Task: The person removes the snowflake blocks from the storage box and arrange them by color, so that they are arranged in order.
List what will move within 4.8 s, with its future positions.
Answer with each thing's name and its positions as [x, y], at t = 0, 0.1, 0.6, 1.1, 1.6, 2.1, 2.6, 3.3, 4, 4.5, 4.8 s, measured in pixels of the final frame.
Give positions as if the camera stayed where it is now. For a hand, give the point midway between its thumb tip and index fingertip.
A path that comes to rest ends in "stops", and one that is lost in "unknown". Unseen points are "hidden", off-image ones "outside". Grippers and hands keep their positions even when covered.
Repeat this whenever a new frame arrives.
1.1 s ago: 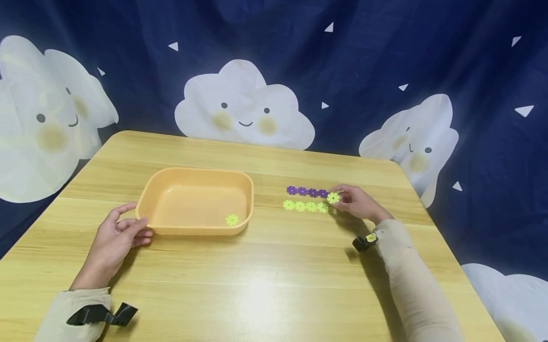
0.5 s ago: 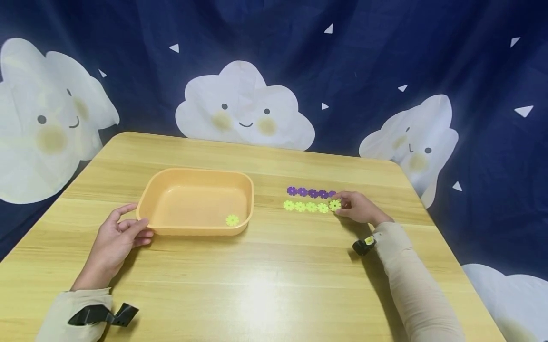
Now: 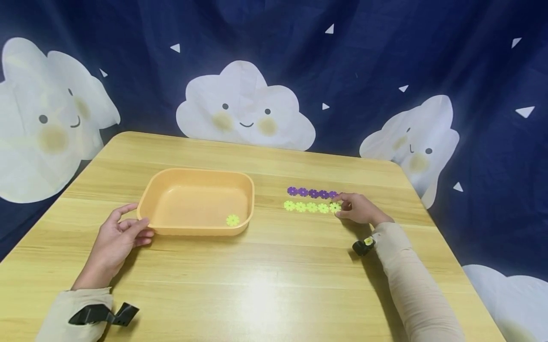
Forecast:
yellow snowflake block: [233, 220] [233, 220] [233, 220] [233, 220] [233, 220] [233, 220] [233, 220] [226, 215] [211, 200] stops
right hand: [333, 208] [333, 208] [331, 205] [312, 194] [280, 181] [245, 179] [215, 194] [198, 198] [197, 187] [207, 200] [209, 202]

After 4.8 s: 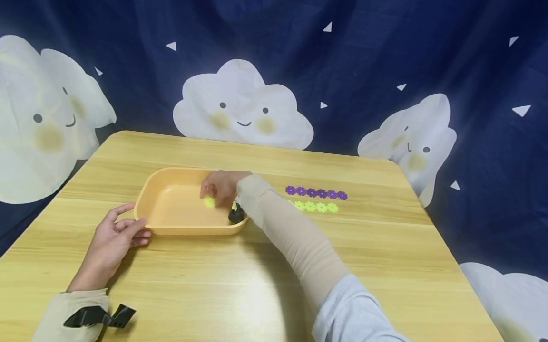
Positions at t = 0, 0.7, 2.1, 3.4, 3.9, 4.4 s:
yellow snowflake block: [209, 201] [211, 199] [255, 177] [333, 195] [344, 203] [345, 206]
right hand: [207, 202] [211, 201] [252, 179] [330, 197] [344, 204] [344, 208]

